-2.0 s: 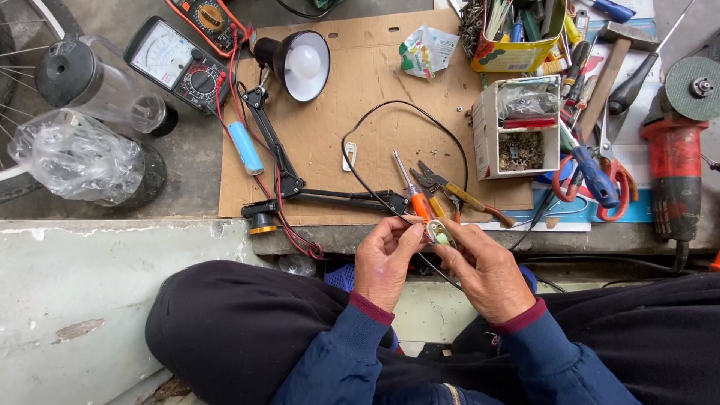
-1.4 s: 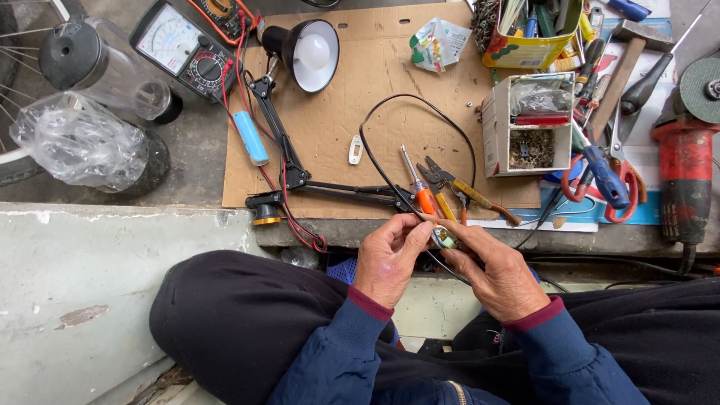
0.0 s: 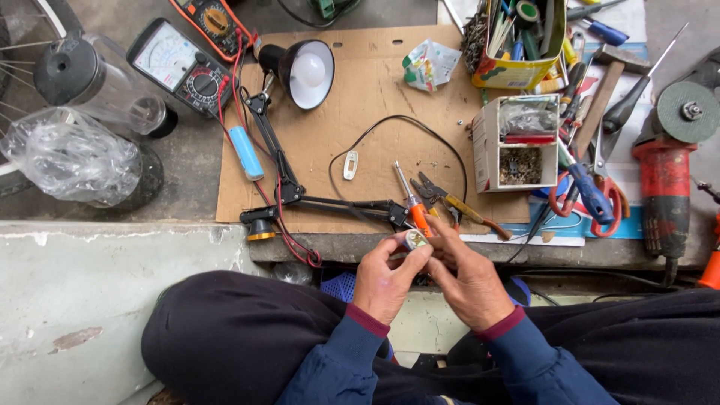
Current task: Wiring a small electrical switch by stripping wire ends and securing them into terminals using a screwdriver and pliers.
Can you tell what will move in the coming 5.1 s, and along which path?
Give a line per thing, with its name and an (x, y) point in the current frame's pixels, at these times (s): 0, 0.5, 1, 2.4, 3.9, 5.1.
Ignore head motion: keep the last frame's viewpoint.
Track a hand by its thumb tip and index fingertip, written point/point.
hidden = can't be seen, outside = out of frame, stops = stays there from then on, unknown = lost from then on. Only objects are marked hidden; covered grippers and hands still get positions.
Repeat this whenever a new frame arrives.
white inline switch body with green rocker: (415, 240) (381, 229) (377, 220) (379, 225) stops
orange-handled screwdriver: (413, 204) (416, 208) (482, 228) (465, 262) (463, 239) (491, 228)
black power cord: (396, 116) (386, 116) (371, 124) (369, 127) (374, 127) (378, 114)
left hand: (433, 254)/(420, 238) (378, 230)/(385, 221) (391, 234)/(377, 214) (395, 239)/(380, 216) (397, 232)/(380, 214) (396, 230)/(380, 212)
right hand: (427, 263)/(425, 215) (422, 242)/(437, 224) (521, 260)/(516, 240) (509, 288)/(499, 272) (439, 241)/(451, 240) (409, 231)/(422, 234)

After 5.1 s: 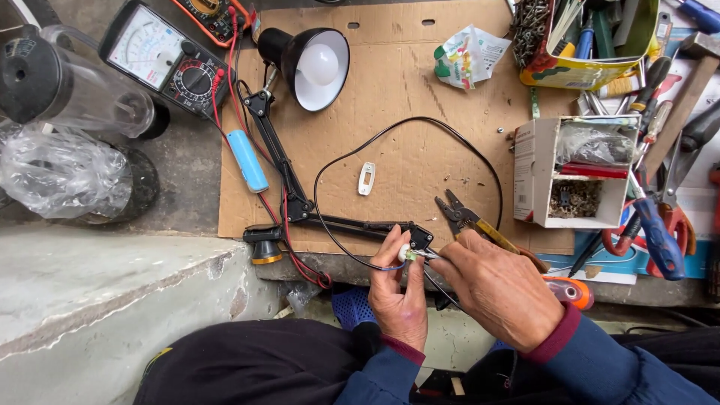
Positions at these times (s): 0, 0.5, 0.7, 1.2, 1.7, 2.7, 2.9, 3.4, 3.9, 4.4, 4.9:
white inline switch body with green rocker: (407, 254) (406, 253) (407, 254) (408, 254) (400, 249) (431, 287) (428, 294) (430, 292) (433, 293) stops
orange-handled screwdriver: (546, 286) (541, 282) (535, 278) (543, 289) (543, 261) (506, 232) stops
black power cord: (409, 118) (408, 118) (408, 119) (407, 119) (408, 119) (400, 163) (404, 166) (395, 156) (399, 138) (410, 142) (412, 145)
left hand: (423, 262)/(405, 241) (421, 261)/(404, 242) (422, 262)/(407, 239) (424, 261)/(406, 240) (417, 258)/(399, 239) (378, 292)/(394, 268) (380, 289)/(396, 274) (400, 304)/(385, 267) (406, 313)/(392, 281) (409, 324)/(400, 302) (409, 324)/(403, 308)
right hand: (439, 268)/(454, 270) (438, 268)/(455, 259) (439, 272)/(435, 266) (437, 268)/(449, 258) (457, 237)/(461, 227) (443, 298)/(445, 285) (440, 305)/(440, 287) (443, 304)/(443, 280) (448, 307)/(445, 281) stops

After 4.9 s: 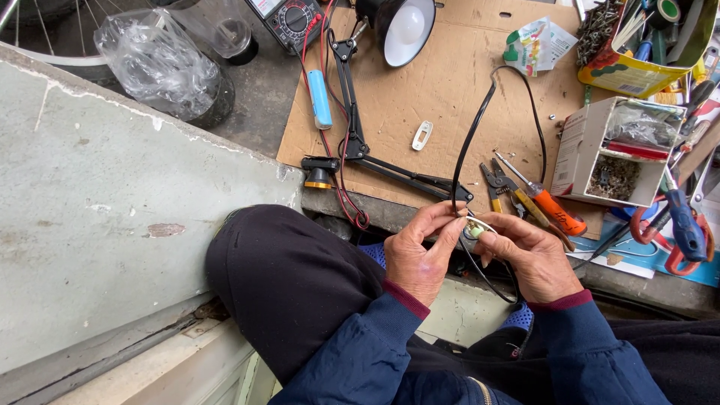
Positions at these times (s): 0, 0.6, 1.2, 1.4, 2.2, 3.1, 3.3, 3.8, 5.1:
white inline switch body with green rocker: (477, 228) (476, 227) (477, 227) (476, 227) (476, 226) (475, 218) (478, 216) (480, 213) (457, 209)
orange-handled screwdriver: (541, 197) (541, 197) (541, 197) (541, 197) (541, 197) (541, 197) (541, 197) (540, 197) (445, 292)
black power cord: (494, 73) (490, 73) (491, 71) (490, 71) (473, 87) (465, 84) (467, 83) (475, 83) (468, 90)
left hand: (464, 220)/(462, 206) (462, 219)/(460, 206) (466, 220)/(462, 206) (463, 220)/(460, 206) (458, 216)/(454, 207) (459, 206)/(460, 199) (462, 203)/(460, 196) (458, 201)/(458, 195) (433, 200)/(433, 192)
right hand: (487, 239)/(486, 219) (486, 237)/(487, 217) (485, 237)/(488, 217) (485, 236)/(486, 216) (487, 233)/(485, 217) (487, 228)/(487, 212) (495, 216)/(495, 202) (555, 226)/(564, 206) (515, 328)/(531, 346)

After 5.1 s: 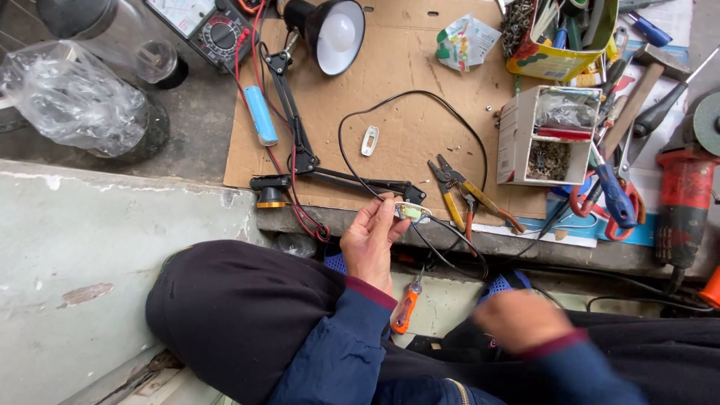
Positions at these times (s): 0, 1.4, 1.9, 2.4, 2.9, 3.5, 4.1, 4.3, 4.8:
orange-handled screwdriver: (411, 298) (508, 243) (491, 236) (485, 235) (484, 223) (495, 225) (495, 225) (494, 221) (493, 217)
left hand: (388, 206)/(388, 197) (400, 196)/(403, 188) (400, 196)/(400, 188) (401, 196)/(400, 189) (403, 197)/(404, 191) stops
right hand: (483, 319)/(500, 334) (544, 260)/(569, 244) (524, 252)/(548, 238) (516, 252)/(536, 234) (533, 217)/(541, 208) (554, 206)/(532, 239) (554, 215)/(526, 217) (542, 249)/(539, 211) (555, 212)/(545, 191)

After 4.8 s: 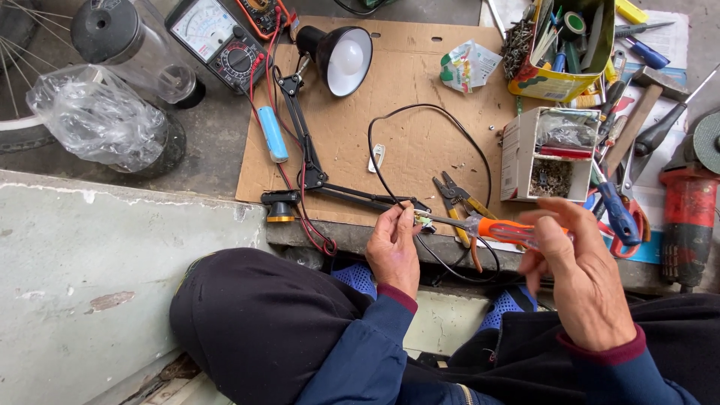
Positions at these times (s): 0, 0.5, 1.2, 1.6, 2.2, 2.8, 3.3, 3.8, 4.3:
orange-handled screwdriver: (489, 228) (494, 233) (497, 245) (499, 250) (500, 259) (503, 259) (502, 260) stops
black power cord: (414, 105) (416, 104) (417, 102) (417, 95) (418, 95) stops
left hand: (409, 214)/(410, 207) (411, 215)/(412, 207) (417, 216)/(417, 208) (421, 216)/(420, 207) (424, 217)/(421, 209) stops
right hand: (548, 224)/(538, 205) (555, 224)/(542, 238) (529, 277)/(544, 248) (547, 249)/(537, 298) (529, 289)/(534, 281) (524, 292)/(544, 282) (519, 294)/(548, 280) (515, 297)/(536, 273) (524, 268)/(520, 297)

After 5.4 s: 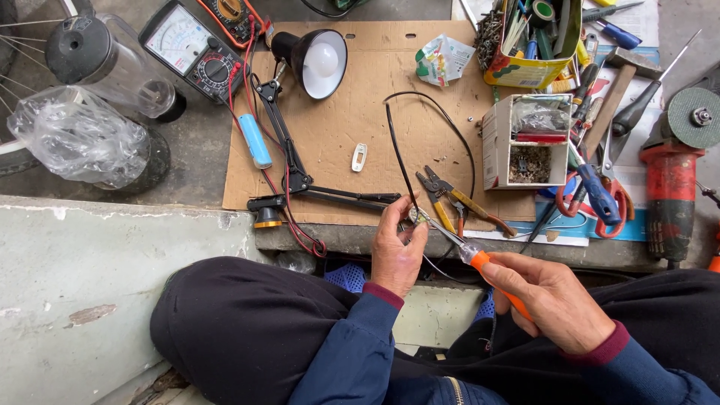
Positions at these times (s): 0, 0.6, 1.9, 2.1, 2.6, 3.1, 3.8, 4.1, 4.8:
orange-handled screwdriver: (477, 259) (475, 256) (476, 252) (478, 252) (478, 249) (481, 246) stops
right hand: (492, 270)/(474, 267) (488, 267)/(472, 264) (489, 274)/(482, 253) (491, 273)/(487, 252) (494, 271)/(491, 236) (499, 271)/(493, 232) (498, 272)/(492, 234) (501, 273)/(499, 250) (498, 264)/(486, 258)

